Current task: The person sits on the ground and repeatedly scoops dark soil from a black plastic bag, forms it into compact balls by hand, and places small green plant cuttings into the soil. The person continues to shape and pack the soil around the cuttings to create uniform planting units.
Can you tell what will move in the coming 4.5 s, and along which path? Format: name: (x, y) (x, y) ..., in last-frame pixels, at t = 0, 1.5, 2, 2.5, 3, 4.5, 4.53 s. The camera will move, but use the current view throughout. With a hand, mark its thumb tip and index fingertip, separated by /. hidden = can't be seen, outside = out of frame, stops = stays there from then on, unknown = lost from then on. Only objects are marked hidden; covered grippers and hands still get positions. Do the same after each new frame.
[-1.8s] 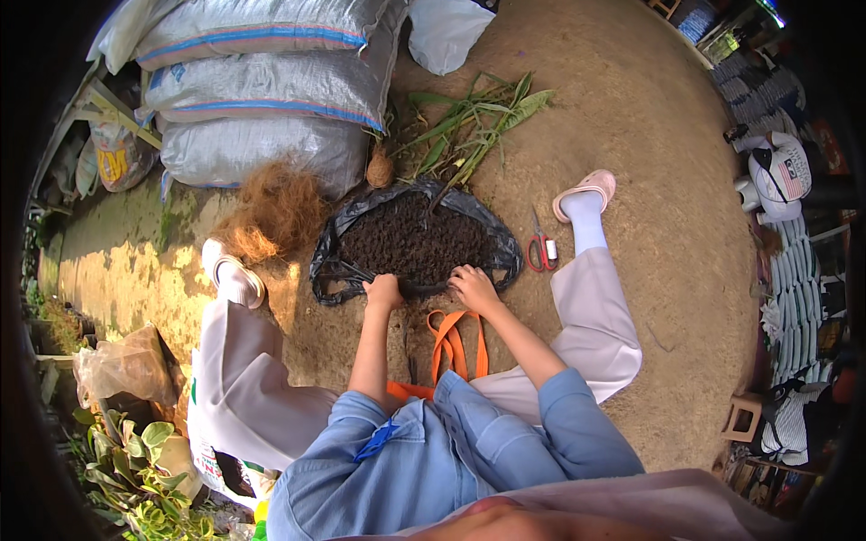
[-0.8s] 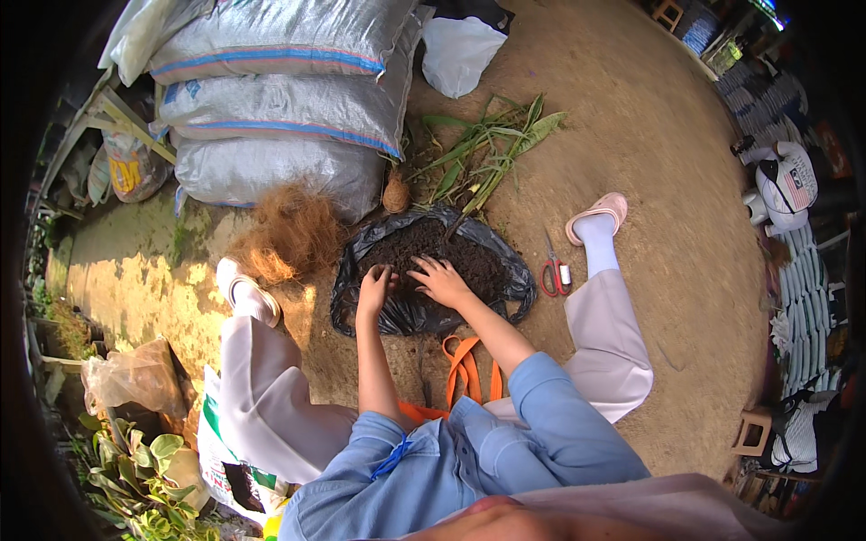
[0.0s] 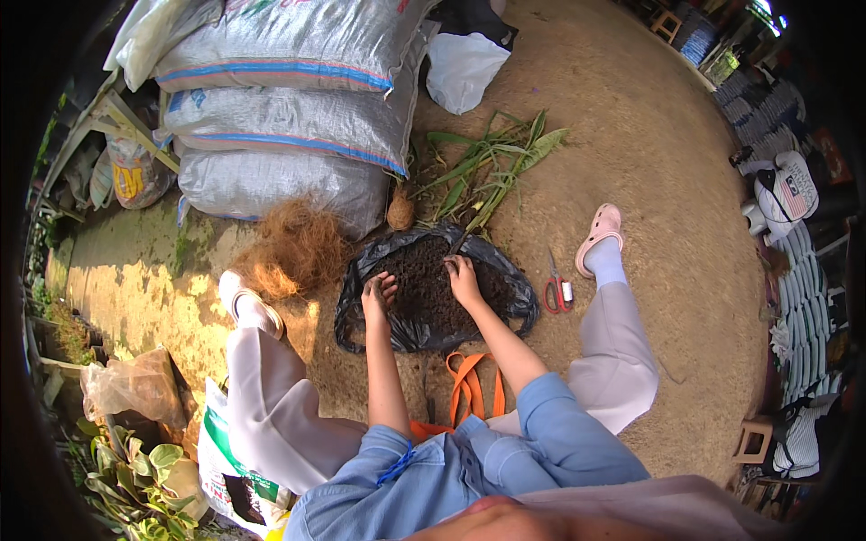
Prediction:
dark soil ball: hidden hidden hidden (433, 273) (431, 275) (406, 258) (405, 259)
right hand: (447, 263)/(445, 259) (440, 267)/(442, 261) (439, 268)/(437, 262) (450, 261)/(433, 255) (438, 268)/(433, 257) (426, 243)/(423, 227) (425, 243)/(421, 227)

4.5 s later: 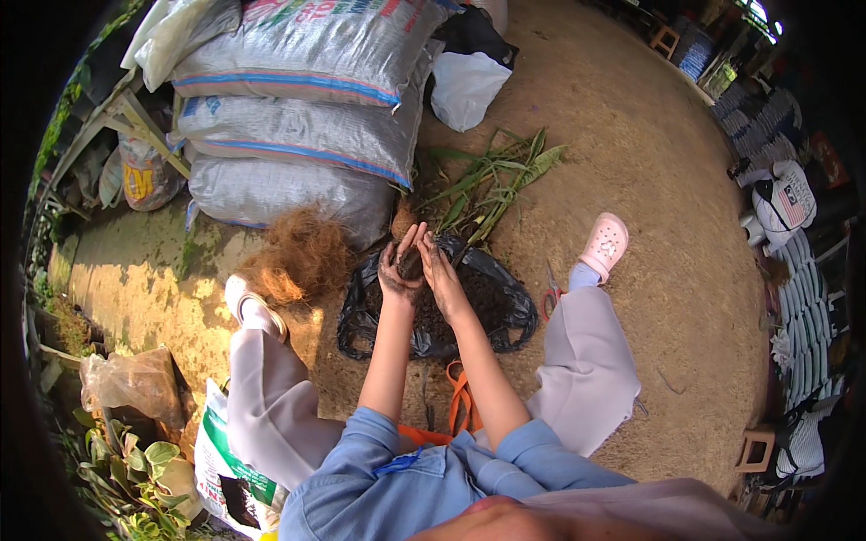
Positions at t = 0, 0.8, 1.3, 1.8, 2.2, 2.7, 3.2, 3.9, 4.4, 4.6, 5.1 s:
left hand: (389, 244)/(415, 226) (370, 250)/(410, 229) (365, 254)/(415, 234) (369, 246)/(416, 226) (368, 247)/(415, 227) (367, 250)/(415, 228) (378, 251)/(427, 230) (380, 244)/(437, 224) (373, 243)/(432, 223) stops
right hand: (429, 248)/(426, 235) (407, 305)/(392, 262) (418, 325)/(401, 276) (419, 316)/(399, 271) (417, 301)/(395, 266) (417, 315)/(395, 269) (428, 293)/(408, 251) (458, 251)/(440, 237) (456, 254)/(444, 242) (450, 287)/(434, 256) (444, 308)/(426, 263)

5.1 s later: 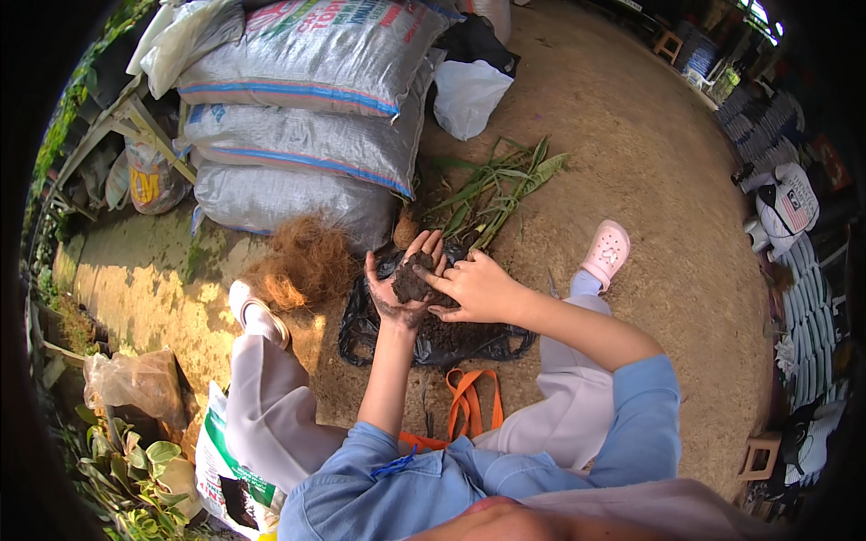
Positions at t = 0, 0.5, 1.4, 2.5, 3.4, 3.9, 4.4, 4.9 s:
dark soil ball: (413, 280) (420, 279) (417, 278) (392, 274) (408, 279) (417, 281) stops
left hand: (369, 253)/(428, 232) (374, 253)/(432, 234) (370, 255)/(425, 234) (350, 258)/(400, 225) (365, 257)/(416, 227) (379, 255)/(431, 231) (390, 255)/(432, 233) (378, 252)/(434, 231)
right hand: (442, 317)/(424, 272) (441, 326)/(418, 276) (426, 334)/(405, 292) (435, 315)/(416, 277) (432, 318)/(419, 278) (434, 320)/(414, 282) (434, 315)/(414, 277) (438, 316)/(417, 269)

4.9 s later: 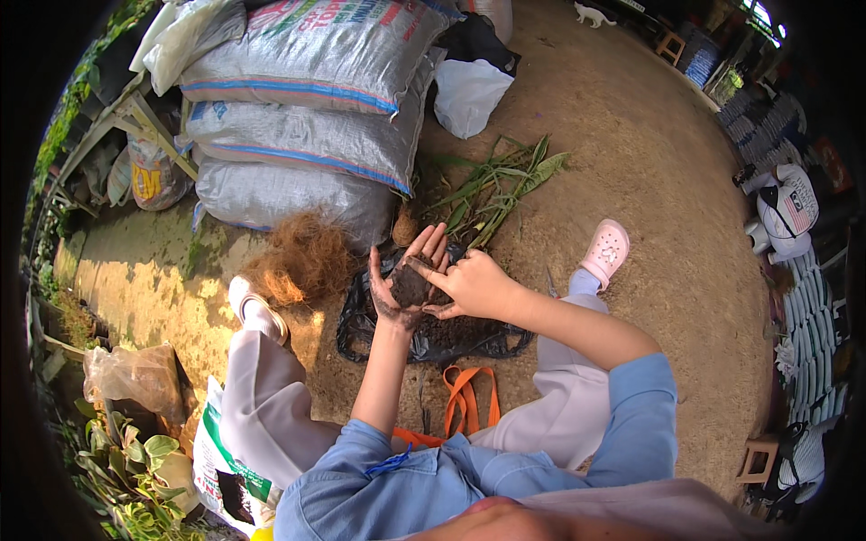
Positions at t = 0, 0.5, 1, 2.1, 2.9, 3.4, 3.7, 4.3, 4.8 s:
dark soil ball: (413, 283) (409, 281) (407, 279) (413, 278) (402, 293) (398, 296) (399, 297) (419, 293) (423, 293)
small green plant cutting: (487, 220) (487, 220) (487, 220) (487, 220) (487, 220) (483, 229) (476, 192) (415, 211) (411, 244)
left hand: (375, 247)/(432, 227) (367, 246)/(428, 223) (363, 246)/(424, 221) (364, 250)/(423, 225) (375, 273)/(409, 250) (376, 274)/(407, 258) (376, 273)/(411, 260) (409, 263)/(425, 265) (418, 265)/(430, 259)
right hand: (434, 312)/(414, 265) (437, 296)/(421, 248) (437, 307)/(422, 257) (426, 344)/(404, 281) (444, 271)/(444, 254) (477, 240)/(484, 247) (465, 214)/(467, 215) (417, 235)/(421, 224) (433, 299)/(442, 296)

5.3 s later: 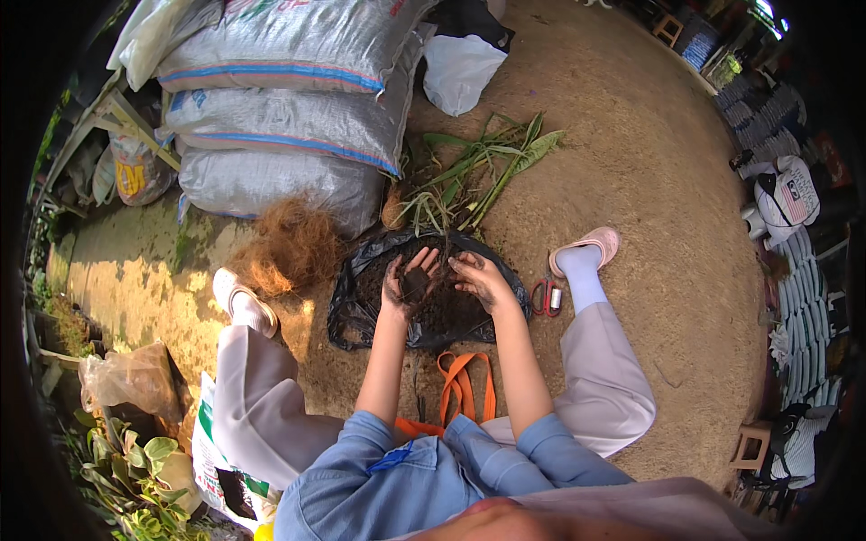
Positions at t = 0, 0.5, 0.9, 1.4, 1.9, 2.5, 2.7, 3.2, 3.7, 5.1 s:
dark soil ball: (414, 284) (425, 281) (426, 278) (430, 282) (429, 282) (425, 282) (425, 281) (425, 284) stops
small green plant cutting: (436, 223) (441, 228) (427, 228) (419, 229) (420, 230) (429, 233) (428, 234) (418, 232) stops
left hand: (398, 254)/(429, 248) (404, 251)/(446, 243) (421, 247)/(450, 238) (427, 256)/(450, 241) (415, 247)/(454, 242) (423, 254)/(443, 239) (425, 253)/(447, 239) (415, 251)/(450, 240) (421, 256)/(453, 247) (421, 255)/(435, 265)
right hand: (452, 259)/(457, 263) (438, 268)/(444, 263) (436, 273)/(442, 264) (431, 280)/(443, 259) (429, 284)/(440, 274) (446, 259)/(445, 260) (436, 264)/(437, 265) (428, 276)/(437, 263) (441, 296)/(436, 272) (439, 289)/(468, 270)

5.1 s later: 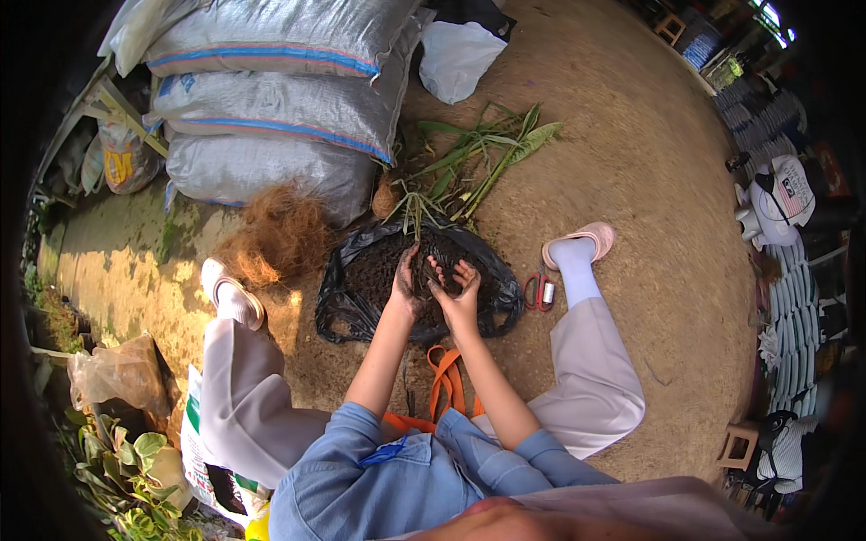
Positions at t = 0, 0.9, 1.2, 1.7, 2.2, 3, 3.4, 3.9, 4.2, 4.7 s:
dark soil ball: (424, 275) (423, 277) (431, 279) (429, 278) (428, 279) (438, 268) (438, 274) (439, 275) (439, 278) (449, 275)
small green plant cutting: (415, 220) (411, 216) (413, 216) (421, 216) (415, 216) (435, 212) (421, 211) (429, 209) stops
left hand: (413, 246)/(428, 257) (405, 243)/(408, 273) (413, 242)/(424, 260) (404, 248)/(426, 257) (405, 246)/(416, 267) (425, 250)/(434, 250) (427, 245)/(426, 261) (424, 237)/(436, 257) (430, 237)/(434, 264) (443, 246)/(457, 254)
right hand: (431, 282)/(461, 262) (453, 287)/(458, 269) (427, 293)/(450, 266) (435, 288)/(445, 270) (449, 289)/(451, 279) (435, 285)/(447, 246) (430, 289)/(450, 257) (430, 291)/(450, 251) (474, 271)/(482, 241) (464, 253)/(473, 226)

